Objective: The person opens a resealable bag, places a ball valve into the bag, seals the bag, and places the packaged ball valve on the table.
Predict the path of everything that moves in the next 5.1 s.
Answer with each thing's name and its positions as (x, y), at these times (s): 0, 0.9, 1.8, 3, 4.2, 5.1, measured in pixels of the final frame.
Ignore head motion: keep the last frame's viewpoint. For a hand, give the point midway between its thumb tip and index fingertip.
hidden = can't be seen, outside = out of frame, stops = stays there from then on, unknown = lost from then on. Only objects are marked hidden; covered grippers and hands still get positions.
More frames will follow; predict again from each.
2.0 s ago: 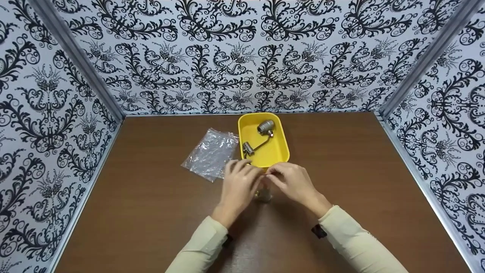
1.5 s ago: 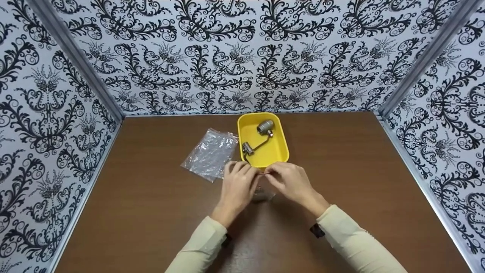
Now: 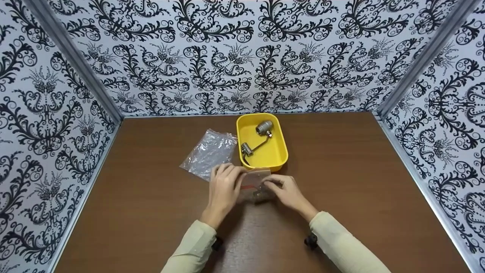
clear bag containing red-handled brass valve: (255, 187) (281, 181) (313, 167) (319, 162) stops
left hand: (248, 174) (236, 175) (228, 177) (224, 179) (223, 169) (227, 163)
right hand: (264, 185) (292, 178) (322, 166) (342, 159) (286, 180) (261, 190)

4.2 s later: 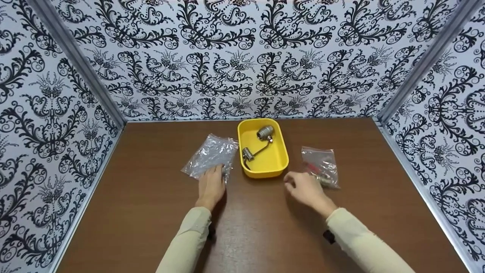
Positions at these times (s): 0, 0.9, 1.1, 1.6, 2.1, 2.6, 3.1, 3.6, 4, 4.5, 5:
clear resealable plastic bag: (210, 159) (208, 159) (206, 162) (205, 165) (205, 165) (209, 174) (216, 194) (221, 180) (226, 176) (233, 173) (235, 175)
left hand: (224, 174) (228, 168) (227, 170) (234, 166) (230, 169) (232, 177) (245, 197) (248, 191) (255, 188) (255, 194) (257, 194)
right hand: (286, 185) (262, 195) (259, 195) (256, 197) (256, 196) (250, 186) (246, 191) (250, 187) (254, 191) (255, 193) (256, 195)

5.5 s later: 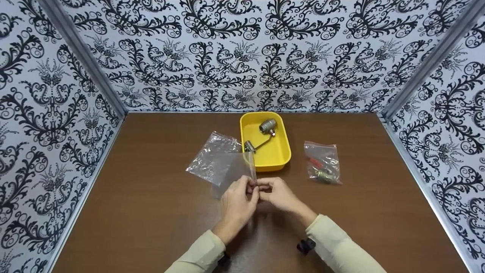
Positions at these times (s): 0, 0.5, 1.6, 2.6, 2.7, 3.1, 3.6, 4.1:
clear resealable plastic bag: (233, 171) (232, 181) (235, 191) (235, 193) (236, 193) (239, 192) (240, 190) (236, 188)
left hand: (256, 188) (256, 192) (258, 200) (258, 184) (257, 184) (249, 182) stops
right hand: (253, 192) (257, 195) (263, 184) (260, 179) (260, 179) (263, 180) (262, 180) (260, 172)

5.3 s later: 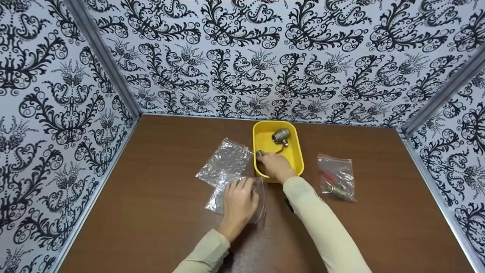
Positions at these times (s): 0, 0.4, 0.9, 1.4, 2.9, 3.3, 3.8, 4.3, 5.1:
silver ball valve with blue handle: (260, 157) (260, 158) (260, 158) (260, 158) (275, 166) (274, 184) (266, 195) hidden hidden
left hand: (255, 190) (254, 190) (253, 190) (252, 190) (255, 189) (256, 187) (260, 186) (262, 189) (266, 191)
right hand: (261, 165) (264, 166) (265, 161) (265, 161) (277, 168) (276, 185) (271, 198) (268, 196) (267, 203)

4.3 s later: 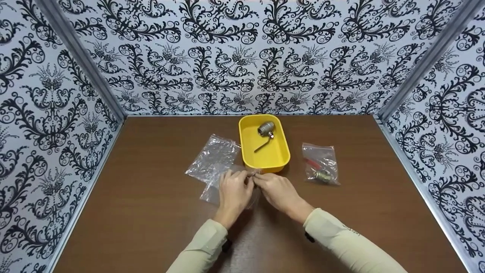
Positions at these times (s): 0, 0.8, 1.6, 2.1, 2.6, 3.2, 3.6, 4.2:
clear resealable plastic bag: (229, 187) (225, 183) (229, 189) (229, 190) (242, 191) (246, 190) (250, 190) (257, 195)
silver ball valve with blue handle: hidden hidden hidden hidden hidden (248, 192) (246, 195) (255, 201)
left hand: (251, 179) (254, 180) (250, 173) (246, 168) (245, 168) (247, 169) (250, 162) (254, 172)
right hand: (256, 185) (256, 192) (252, 188) (255, 191) (258, 184) (257, 185) (259, 178) (265, 176)

